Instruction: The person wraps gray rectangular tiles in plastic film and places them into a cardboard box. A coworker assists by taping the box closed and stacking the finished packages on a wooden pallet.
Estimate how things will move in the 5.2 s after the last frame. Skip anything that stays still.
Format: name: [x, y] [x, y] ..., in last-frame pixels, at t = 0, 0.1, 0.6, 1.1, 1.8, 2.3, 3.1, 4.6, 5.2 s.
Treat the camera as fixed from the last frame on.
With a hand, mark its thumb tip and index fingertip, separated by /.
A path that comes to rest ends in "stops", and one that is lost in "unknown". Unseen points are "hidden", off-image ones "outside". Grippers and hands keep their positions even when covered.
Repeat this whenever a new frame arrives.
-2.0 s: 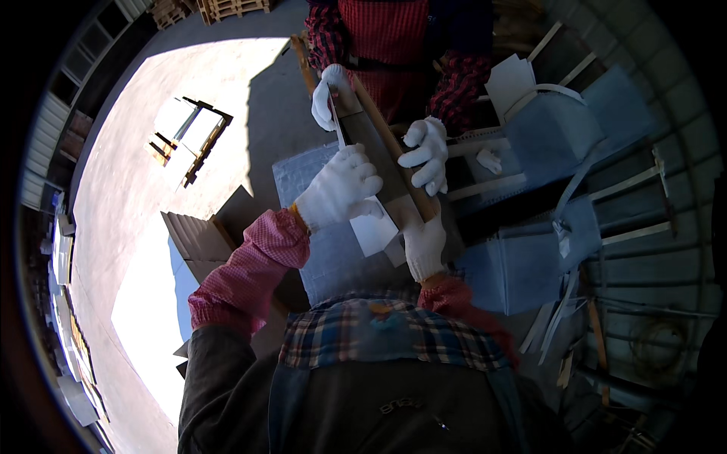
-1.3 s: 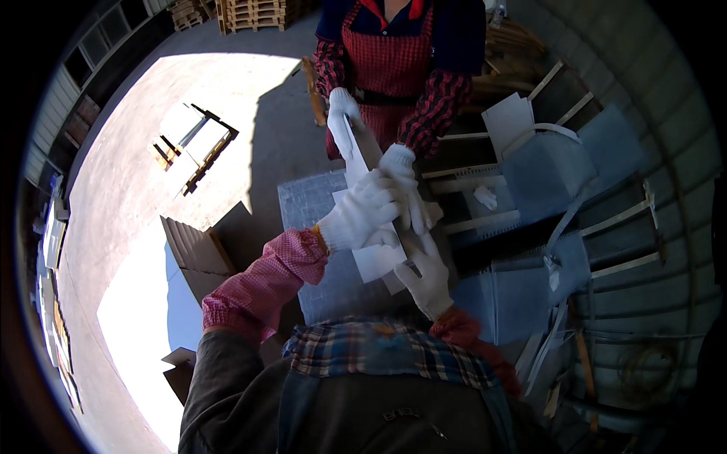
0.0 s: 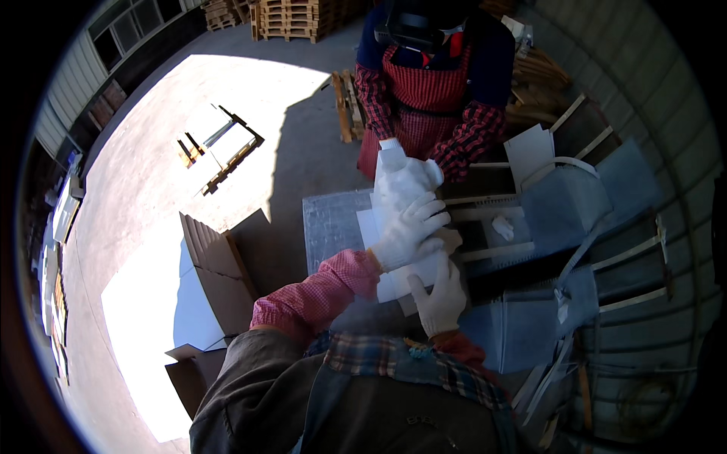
left hand: [439, 242]/[444, 215] [433, 235]/[429, 200] [420, 212]/[394, 193] [421, 208]/[389, 189] [417, 204]/[397, 191] [413, 188]/[393, 179] [410, 187]/[394, 179] [395, 186]/[395, 180] [422, 215]/[400, 200]
right hand: [412, 277]/[444, 251] [413, 277]/[445, 252] [414, 281]/[451, 256] [403, 290]/[435, 270] [403, 286]/[432, 274] [402, 287]/[428, 276] [405, 292]/[416, 287] [404, 284]/[427, 273] [405, 286]/[427, 279]

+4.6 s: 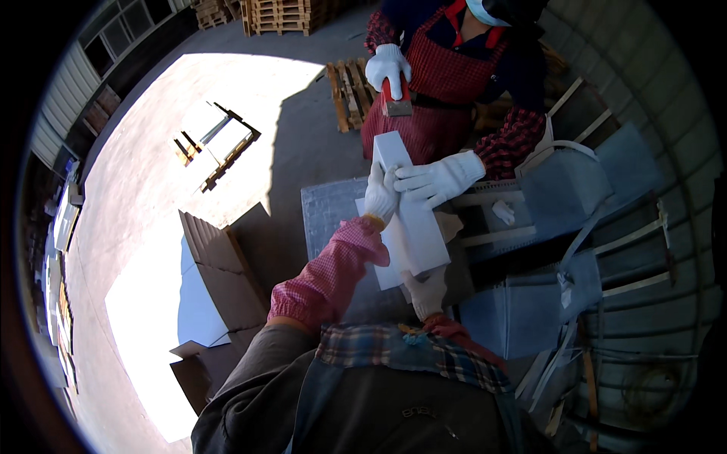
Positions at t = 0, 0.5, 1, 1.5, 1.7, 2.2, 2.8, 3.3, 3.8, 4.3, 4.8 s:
white cardboard box of tiles: [407, 213] [408, 211] [404, 205] [396, 217] [392, 218] [390, 217] [368, 231] [360, 217] [398, 197] [392, 191] [388, 190]
left hand: [391, 171]/[390, 165] [419, 198]/[396, 184] [441, 229]/[426, 194] [436, 229]/[421, 190] [436, 232]/[414, 196] [443, 265]/[418, 224] [383, 270]/[342, 249] [315, 265]/[327, 270] [358, 245]/[377, 254] [382, 216]/[384, 215] [380, 213]/[382, 213]
right hand: [404, 270]/[427, 258] [405, 272]/[427, 264] [400, 276]/[424, 260] [416, 280]/[400, 291] [416, 274]/[392, 291] [409, 265]/[388, 266] [403, 262]/[384, 260] [413, 247]/[416, 245] [438, 259]/[435, 248] [425, 263]/[422, 243] [412, 231]/[411, 221]

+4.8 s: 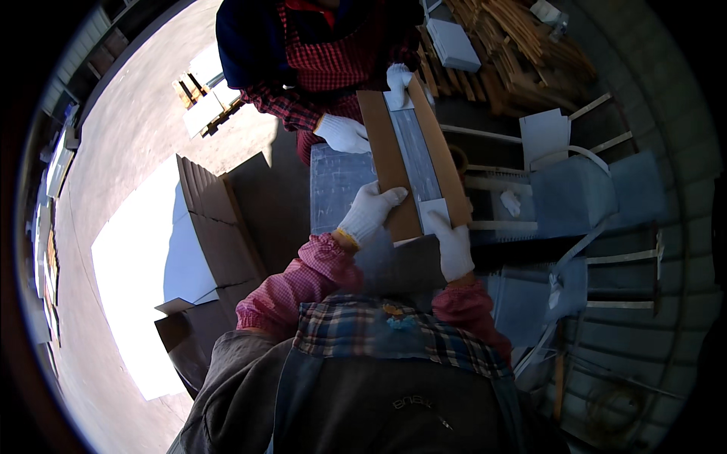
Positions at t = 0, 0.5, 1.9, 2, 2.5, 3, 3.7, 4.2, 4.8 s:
left hand: [402, 187]/[403, 187] [405, 183]/[390, 180] [452, 198]/[443, 190] [456, 197]/[445, 191] [452, 189]/[448, 184] [397, 141]/[375, 125] [403, 125]/[395, 123] [396, 122]/[390, 117] [408, 126]/[398, 122]
right hand: [433, 212]/[432, 200] [411, 241]/[420, 203] [451, 213]/[459, 200] [453, 212]/[461, 199] [415, 215]/[454, 198] [418, 217]/[453, 199] [413, 216]/[449, 204] [407, 225]/[461, 209] [403, 230]/[432, 223]

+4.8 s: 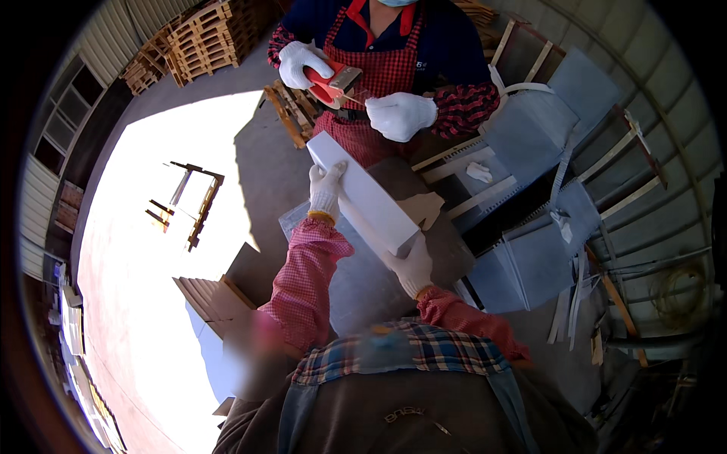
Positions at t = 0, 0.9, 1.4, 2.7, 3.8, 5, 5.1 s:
white cardboard box of tiles: [361, 199] [361, 204] [363, 204] [361, 192] [360, 196] [349, 207] [340, 210]
left hand: [341, 162]/[333, 162] [340, 162]/[332, 162] [337, 160]/[329, 161] [399, 198]/[353, 189] [396, 198]/[353, 202] [380, 243]/[320, 233] [361, 251]/[314, 248]
right hand: [384, 252]/[408, 232] [382, 254]/[396, 252] [382, 255]/[405, 233] [386, 238]/[396, 225] [399, 262]/[398, 248] [403, 238]/[389, 247] [402, 240]/[388, 247]

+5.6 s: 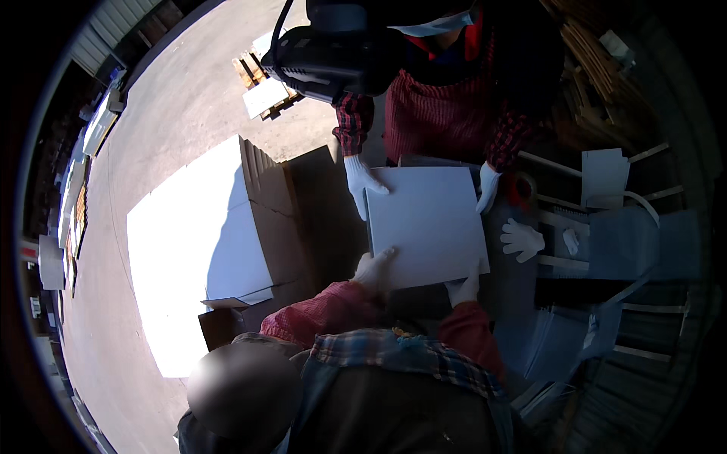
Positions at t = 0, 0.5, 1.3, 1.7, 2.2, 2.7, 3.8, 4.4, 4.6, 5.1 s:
white cardboard box of tiles: [425, 225] [425, 222] [381, 126] [390, 96] [388, 74] [400, 75] [486, 56] [539, 89] [541, 96] [543, 104]
left hand: [391, 248]/[389, 255] [382, 246]/[389, 253] [341, 124]/[345, 138] [351, 90]/[359, 100] [359, 84]/[364, 104] [381, 110]/[373, 97] [462, 64]/[461, 76] [528, 106]/[525, 99] [534, 106]/[527, 104] [535, 106]/[528, 111]
right hand: [478, 261]/[465, 257] [468, 266]/[465, 260] [426, 157]/[420, 163] [432, 121]/[430, 133] [424, 101]/[420, 107] [441, 89]/[435, 93] [510, 76]/[505, 79] [550, 103]/[548, 111] [555, 111]/[550, 116] [555, 121]/[549, 125]

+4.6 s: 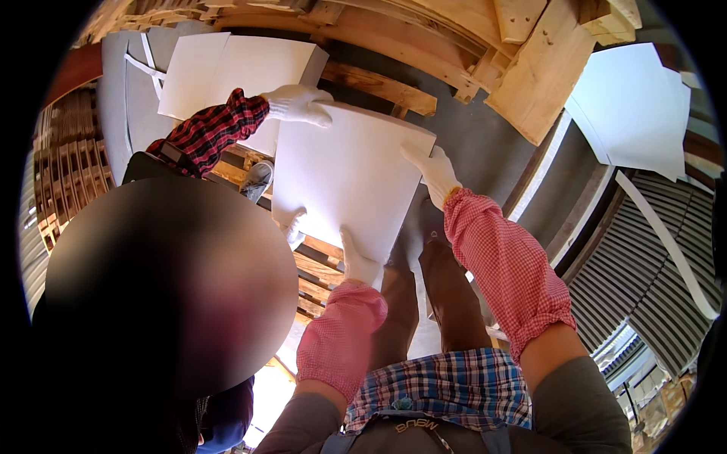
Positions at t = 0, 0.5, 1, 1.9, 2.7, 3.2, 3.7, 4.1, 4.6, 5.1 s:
white cardboard box of tiles: [349, 184] [365, 136] [367, 128] [365, 123] [366, 125] [366, 125] [366, 125] [366, 125] [366, 125] hidden
left hand: [377, 223]/[364, 214] [368, 180]/[374, 181] [354, 173]/[372, 175] [351, 164]/[358, 171] [358, 191]/[352, 201] [406, 293]/[397, 288] [366, 354]/[354, 335] [406, 376]/[401, 360] [425, 352]/[421, 343] [491, 444]/[488, 439]
right hand: [405, 148]/[409, 147] [416, 111]/[418, 120] [405, 149]/[416, 149] [388, 164]/[403, 172] [400, 206]/[412, 202] [447, 266]/[445, 272] [451, 401]/[453, 395] [436, 419]/[439, 406] [440, 444]/[441, 432] [421, 442]/[414, 432]

